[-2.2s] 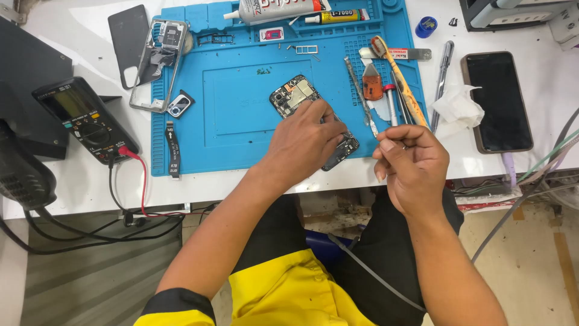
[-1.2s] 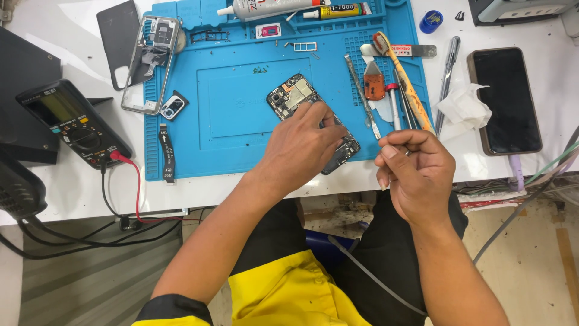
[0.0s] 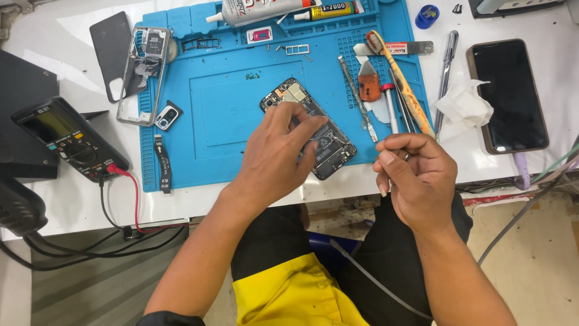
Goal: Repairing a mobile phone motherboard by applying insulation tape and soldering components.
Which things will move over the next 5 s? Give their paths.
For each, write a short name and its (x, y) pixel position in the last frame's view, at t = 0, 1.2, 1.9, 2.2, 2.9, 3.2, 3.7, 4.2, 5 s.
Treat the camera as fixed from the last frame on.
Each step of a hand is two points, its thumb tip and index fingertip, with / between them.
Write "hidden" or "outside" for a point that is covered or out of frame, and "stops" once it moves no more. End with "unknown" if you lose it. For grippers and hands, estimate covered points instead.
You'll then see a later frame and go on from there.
opened smartphone with exposed battery: (308, 129) (308, 129) (308, 129) (309, 129) (302, 134) (301, 137) (333, 162) (339, 172) (338, 173)
left hand: (309, 144)/(322, 124) (319, 158)/(332, 153) (319, 154)/(336, 137) (290, 165)/(336, 121) (300, 168)/(328, 123) (306, 173)/(335, 120) (340, 208)/(375, 145) (338, 220)/(385, 157) (338, 220)/(384, 158)
right hand: (385, 153)/(388, 145) (386, 153)/(388, 145) (384, 153)/(388, 146) (380, 156)/(382, 149) (363, 163)/(366, 144) (362, 164)/(365, 140) (398, 183)/(403, 155) (410, 198)/(419, 168) (406, 199)/(412, 172)

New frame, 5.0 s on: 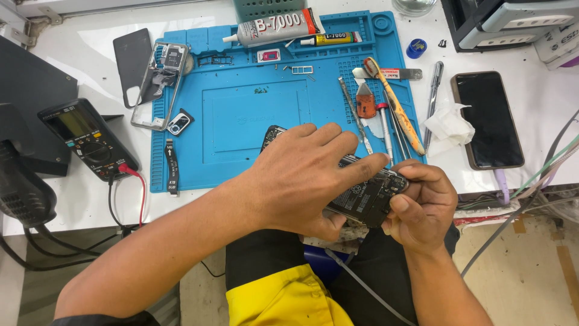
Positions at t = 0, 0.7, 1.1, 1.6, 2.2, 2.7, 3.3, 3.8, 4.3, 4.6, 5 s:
opened smartphone with exposed battery: (337, 177) (338, 164) (350, 135) (333, 150) (332, 151) (338, 153) stops
black flex ribbon cable: (172, 167) (172, 167) (172, 167) (170, 161) (243, 151) (319, 173) (325, 173) stops
left hand: (336, 218)/(378, 160) (343, 206)/(376, 150) (221, 65)/(229, 33) (182, 158)/(156, 175) (238, 121)/(250, 138) (325, 132)/(305, 158) (330, 133)/(312, 162) (331, 134)/(315, 161) (334, 139)/(317, 168) stops
right hand: (398, 199)/(403, 176) (381, 184)/(369, 171) (387, 171)/(385, 148) (363, 175)/(366, 162) (362, 172)/(363, 157) stops

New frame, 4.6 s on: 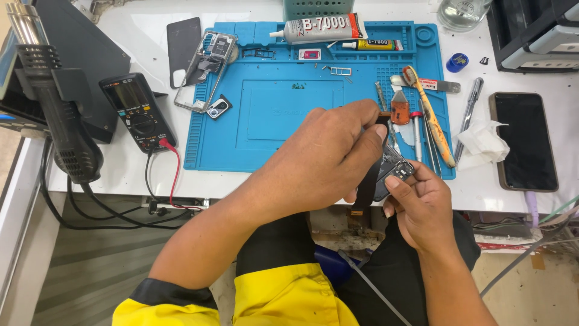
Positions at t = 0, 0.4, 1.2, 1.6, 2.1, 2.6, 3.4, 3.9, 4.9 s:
black flex ribbon cable: (374, 165) (372, 164) (363, 163) (358, 164) (349, 167) (349, 165) (343, 156) (346, 156) (350, 157)
left hand: (385, 130)/(361, 155) (383, 127)/(359, 155) (373, 125)/(350, 151) (370, 128)/(342, 151) (363, 133)/(346, 156) (364, 132)/(347, 155) (351, 128)/(330, 147) (353, 125)/(333, 147) (360, 126)/(345, 149)

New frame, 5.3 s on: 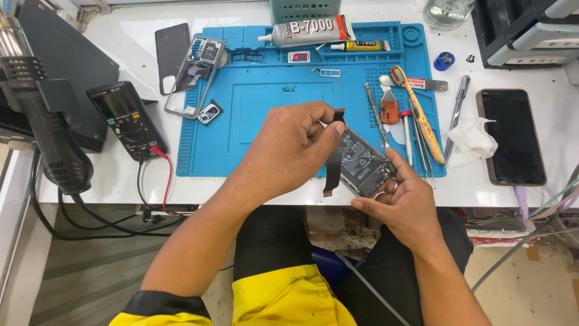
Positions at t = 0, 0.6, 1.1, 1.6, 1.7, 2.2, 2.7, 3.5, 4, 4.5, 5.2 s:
black flex ribbon cable: (335, 155) (320, 102) (332, 123) (339, 126) (341, 125) (354, 108) (350, 119) (351, 131) (352, 135) stops
left hand: (342, 125)/(331, 143) (308, 80)/(311, 75) (324, 100)/(329, 94) (324, 107)/(332, 98) (323, 103)/(331, 95) (355, 121)/(365, 93) (353, 128)/(364, 118) (356, 139)/(366, 124) (357, 144)/(366, 130) (353, 143)/(362, 128) (353, 141)/(365, 132)
right hand: (356, 202)/(388, 146) (351, 193)/(380, 155) (349, 196)/(383, 154) (341, 154)/(351, 130) (345, 147)/(354, 126) (363, 142)/(362, 126) (376, 144)/(383, 130) (383, 148)/(388, 136) (386, 155)/(391, 143) (388, 157)/(390, 146) (381, 161)/(382, 154)

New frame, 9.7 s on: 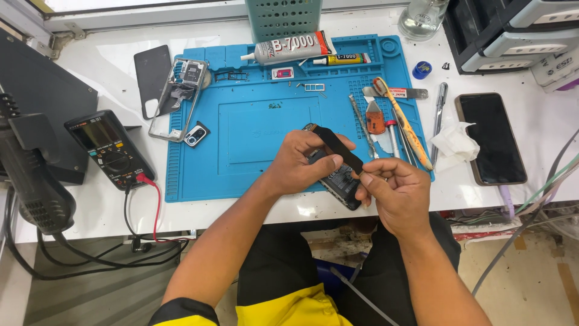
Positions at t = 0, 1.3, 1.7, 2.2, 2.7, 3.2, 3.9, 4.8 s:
black flex ribbon cable: (338, 148) (343, 148) (341, 150) (342, 150) (342, 155) (357, 146) (355, 146) (353, 161)
left hand: (341, 157)/(352, 149) (346, 157)/(359, 139) (347, 150)/(343, 150) (338, 136)/(341, 150) (328, 128)/(336, 125) (331, 136)/(334, 129) (330, 130)/(335, 126) (363, 171)/(355, 160)
right hand: (365, 177)/(365, 169) (364, 177)/(367, 168) (366, 176)/(357, 170) (360, 180)/(357, 184) (358, 183)/(358, 187) (394, 158)/(388, 159) (391, 160)/(385, 162) (396, 166)/(390, 163)

